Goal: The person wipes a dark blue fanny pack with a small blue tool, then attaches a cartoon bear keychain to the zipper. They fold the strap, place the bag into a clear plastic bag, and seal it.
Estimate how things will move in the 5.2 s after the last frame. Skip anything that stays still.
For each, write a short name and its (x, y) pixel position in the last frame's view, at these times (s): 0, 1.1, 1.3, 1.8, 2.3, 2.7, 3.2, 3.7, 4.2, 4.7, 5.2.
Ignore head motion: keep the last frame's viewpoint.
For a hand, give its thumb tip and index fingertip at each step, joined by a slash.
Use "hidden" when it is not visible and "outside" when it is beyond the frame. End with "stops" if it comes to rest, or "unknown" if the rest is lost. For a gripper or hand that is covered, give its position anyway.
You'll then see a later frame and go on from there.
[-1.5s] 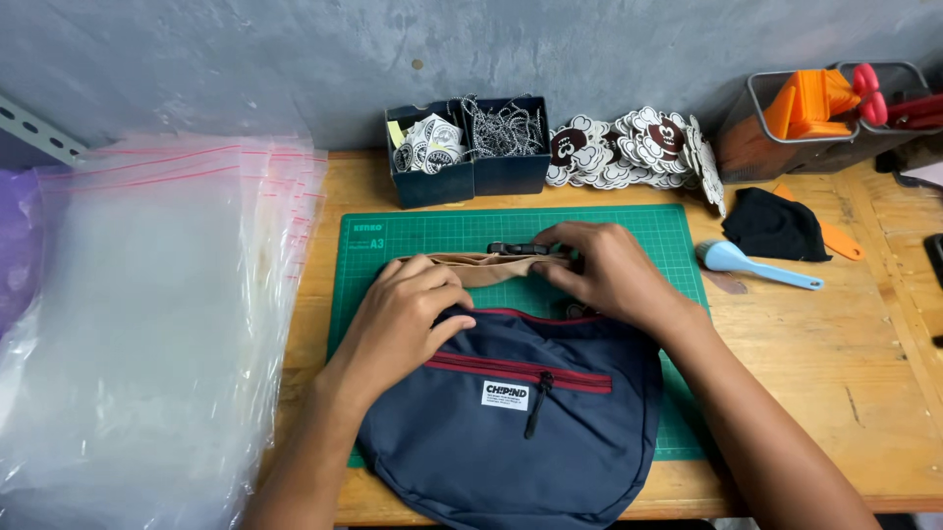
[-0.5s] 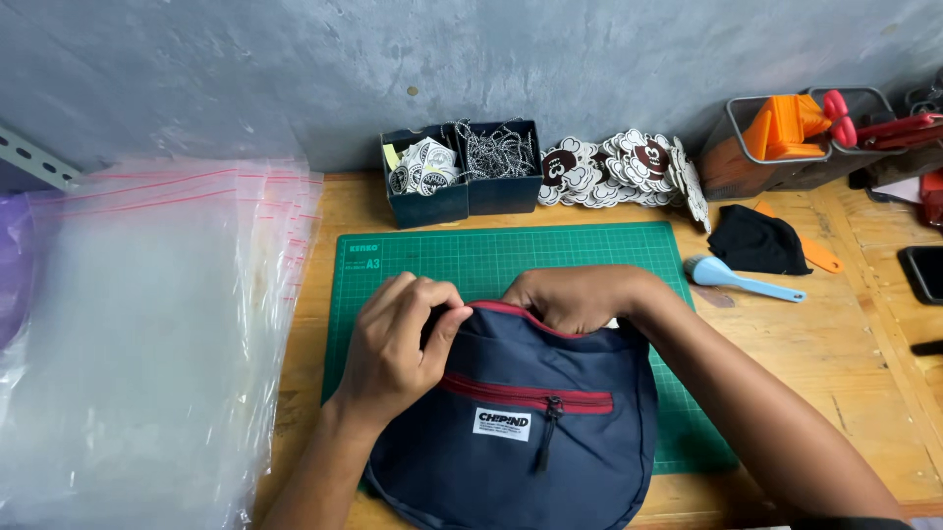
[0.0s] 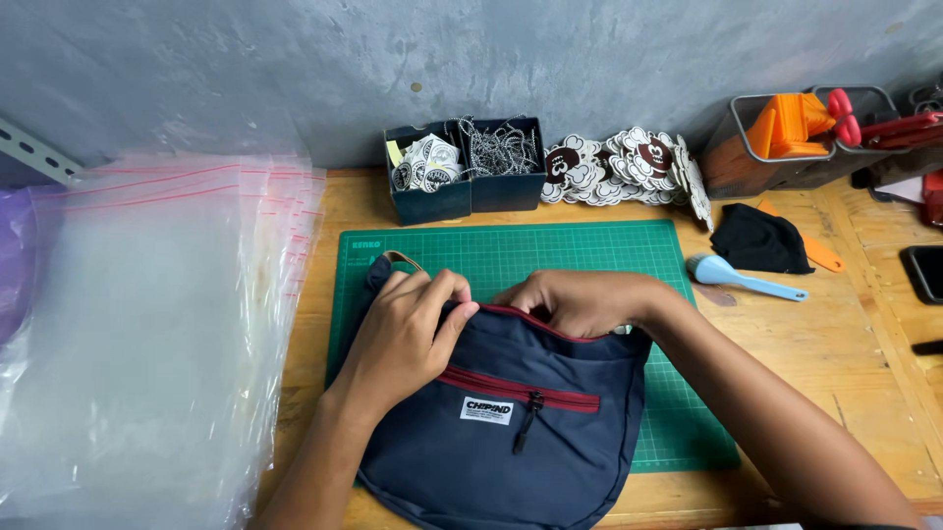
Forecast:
left hand: (473, 305)/(463, 306) (434, 305)/(402, 294) (441, 296)/(411, 311) (453, 293)/(417, 317) (457, 303)/(423, 328) (449, 311)/(416, 313) (434, 305)/(427, 311) (442, 303)/(430, 308) (442, 302)/(428, 307) (515, 360)/(519, 308) (520, 365)/(545, 325)
right hand: (511, 368)/(515, 365) (546, 287)/(535, 293) (545, 279)/(543, 287) (502, 313)/(502, 303) (432, 304)/(433, 310) (429, 289)/(429, 296) (581, 299)/(585, 299) (572, 346)/(562, 320) (559, 338)/(559, 325) (560, 343)/(549, 306) (576, 311)/(590, 253)

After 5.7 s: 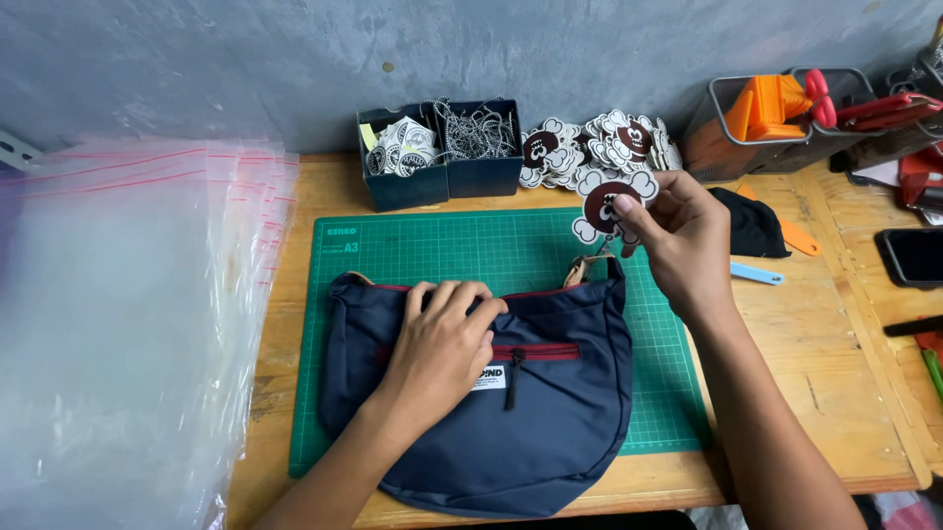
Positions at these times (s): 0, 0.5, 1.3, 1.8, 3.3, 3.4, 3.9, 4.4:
brown and white cartoon hang tag: (613, 206) (595, 217) (567, 236) (562, 245) (546, 284) (547, 282) (549, 250) (597, 295)
left hand: (485, 340)/(503, 311) (504, 336)/(525, 284) (548, 277)/(561, 246) (515, 265)/(534, 256) (521, 268)/(524, 268) (520, 263)/(524, 267) (527, 246)/(528, 246) (526, 300)/(527, 263)
right hand: (622, 201)/(630, 188) (616, 207)/(613, 192) (579, 236)/(581, 205) (578, 241)/(572, 217) (582, 295)/(577, 246) (581, 292)/(573, 240) (578, 287)/(570, 224) (584, 253)/(572, 225)

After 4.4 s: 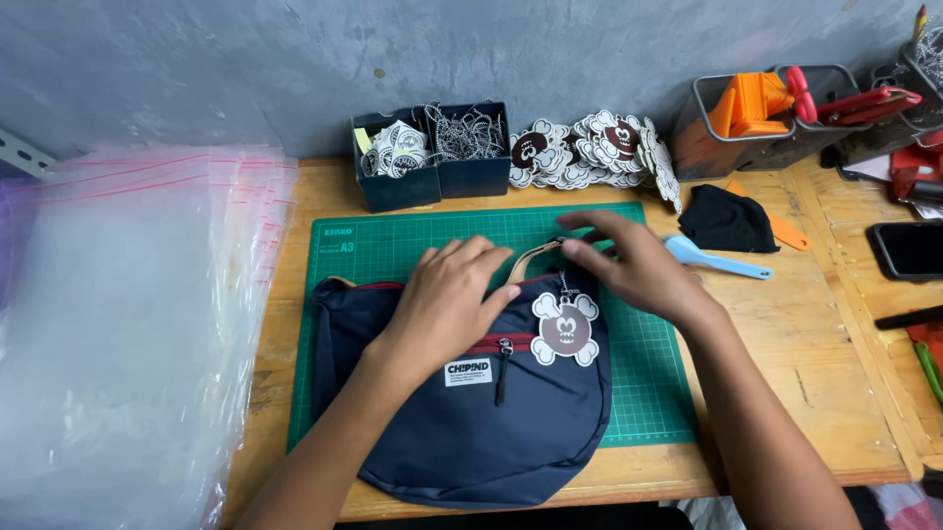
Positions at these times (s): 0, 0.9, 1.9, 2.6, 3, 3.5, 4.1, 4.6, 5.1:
navy fanny pack with red zippers: (466, 389) (469, 387) (478, 337) (469, 328) (494, 329) stops
clear plastic zip bag: hidden hidden hidden hidden (88, 386) (36, 383) (175, 345) (205, 325) (191, 328)
left hand: (511, 295)/(512, 259) (516, 277)/(506, 268) (463, 294)/(443, 241) (416, 302)/(392, 249) (214, 319)/(182, 302) (188, 341)/(191, 321) (262, 365)/(267, 368) (330, 286)/(323, 261) (368, 295)/(348, 255)
right hand: (568, 249)/(557, 222) (520, 284)/(568, 308) (456, 311)/(473, 245) (436, 300)/(442, 240) (273, 317)/(268, 307) (271, 247)/(278, 241) (352, 285)/(369, 262) (369, 284)/(365, 279) (363, 249)/(371, 264)

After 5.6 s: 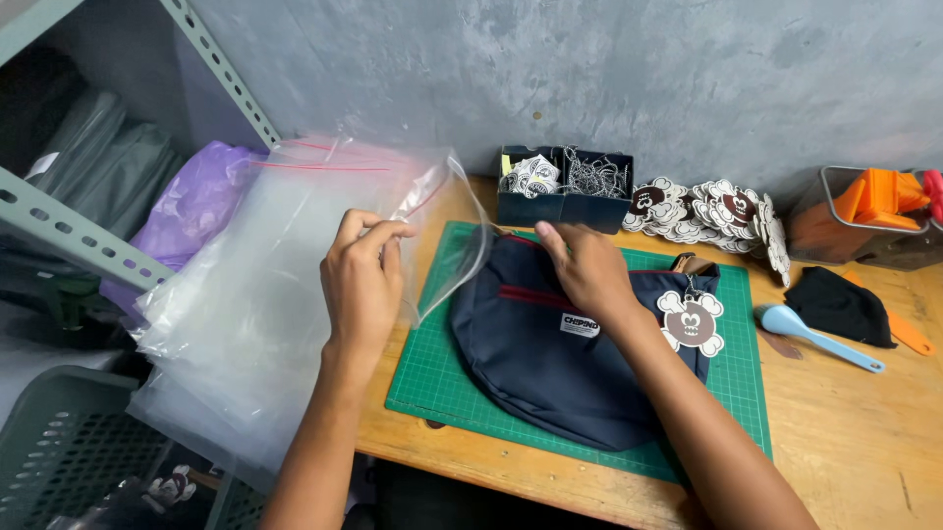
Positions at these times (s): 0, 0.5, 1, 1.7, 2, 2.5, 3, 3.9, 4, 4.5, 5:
navy fanny pack with red zippers: (579, 339) (581, 351) (580, 367) (574, 355) (549, 326) (546, 322) (528, 314) (533, 313) (533, 312) (533, 322) (512, 305)
clear plastic zip bag: (346, 250) (335, 260) (387, 262) (399, 285) (389, 270) (407, 264) (415, 259) (459, 269) (459, 270) (475, 272) (465, 264)
left hand: (388, 240)/(406, 239) (426, 273)/(447, 229) (468, 292)/(481, 265) (445, 370)/(460, 358) (436, 363)/(447, 340) (476, 371)/(470, 352) (504, 388)/(474, 349) (534, 407)/(523, 378) (530, 402)/(529, 390) (543, 421)/(499, 359) (510, 398)/(489, 355)
right hand: (539, 228)/(544, 239) (538, 282)/(548, 274) (521, 285)/(524, 272) (525, 279)/(520, 273) (508, 240)/(519, 246) (530, 279)/(524, 232) (537, 296)/(517, 237) (567, 314)/(558, 254) (578, 333)/(563, 256) (631, 420)/(568, 279) (588, 392)/(553, 276)

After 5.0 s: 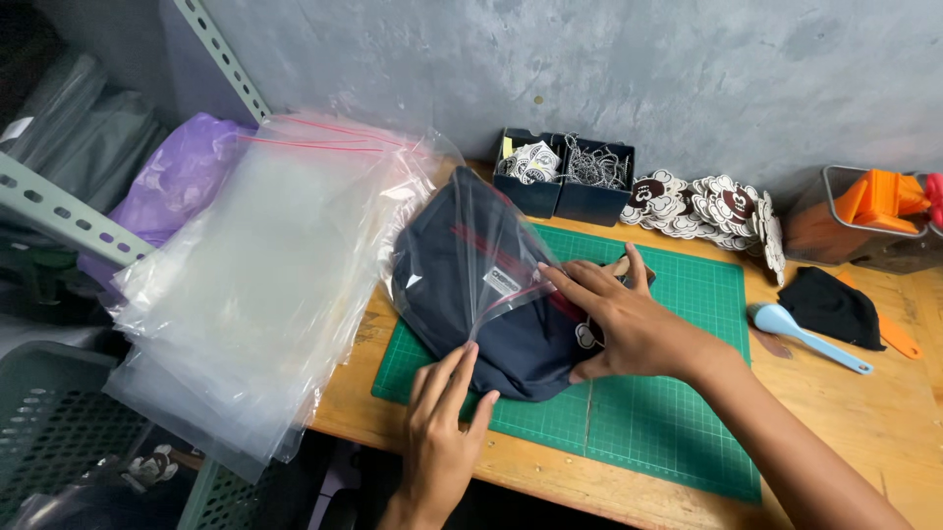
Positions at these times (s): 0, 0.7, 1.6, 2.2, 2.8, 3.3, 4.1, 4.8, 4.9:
navy fanny pack with red zippers: (501, 294) (500, 301) (488, 295) (491, 300) (496, 298) (508, 292) (515, 285) stops
clear plastic zip bag: (454, 250) (466, 264) (470, 268) (478, 273) (481, 273) (493, 277) (502, 274) (511, 277) (512, 276)
left hand: (495, 389)/(474, 345) (514, 405)/(489, 362) (553, 275)/(571, 266) (574, 265)/(571, 265) (594, 263)/(595, 261) (619, 260)/(621, 256) (623, 258)/(626, 257) (633, 256)/(633, 255) (633, 253)/(632, 253)
right hand: (574, 385)/(543, 267) (565, 284)/(578, 281) (611, 303)/(597, 286) (608, 286)/(588, 279) (593, 321)/(584, 300) (616, 316)/(588, 289) (615, 299)/(601, 256) (623, 304)/(609, 247) (610, 294)/(597, 279)

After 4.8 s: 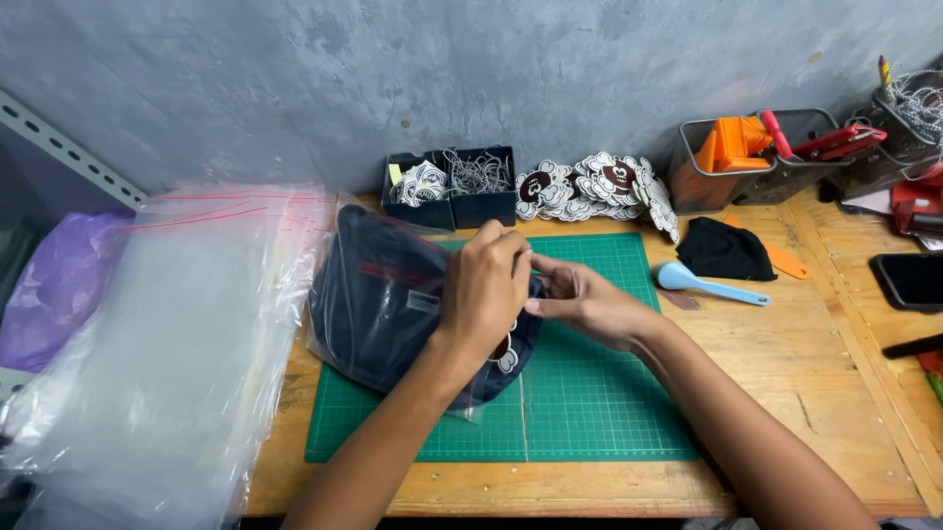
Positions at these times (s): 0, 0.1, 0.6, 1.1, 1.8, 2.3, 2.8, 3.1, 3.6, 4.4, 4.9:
navy fanny pack with red zippers: (420, 309) (420, 308) (419, 314) (432, 308) (431, 307) (428, 320) (427, 334) (413, 336) (420, 336) (424, 329) (427, 330)
clear plastic zip bag: (413, 306) (413, 305) (413, 311) (426, 308) (425, 304) (424, 321) (424, 334) (410, 337) (420, 336) (424, 329) (430, 330)
left hand: (524, 256)/(524, 254) (523, 253)/(521, 253) (533, 268)/(532, 274) (522, 309)/(499, 238) (579, 363)/(534, 264) (548, 349)/(506, 258) (568, 418)/(535, 299) (575, 409)/(534, 287) (551, 404)/(520, 308) (505, 252)/(491, 220) (530, 255)/(519, 229)
right hand: (523, 305)/(501, 252) (512, 297)/(499, 286) (511, 317)/(524, 315) (557, 236)/(520, 260) (538, 263)/(519, 285) (536, 268)/(500, 286) (536, 259)/(501, 286) (510, 273)/(483, 301) (519, 294)/(520, 309) (535, 245)/(527, 245) (514, 280)/(509, 247)

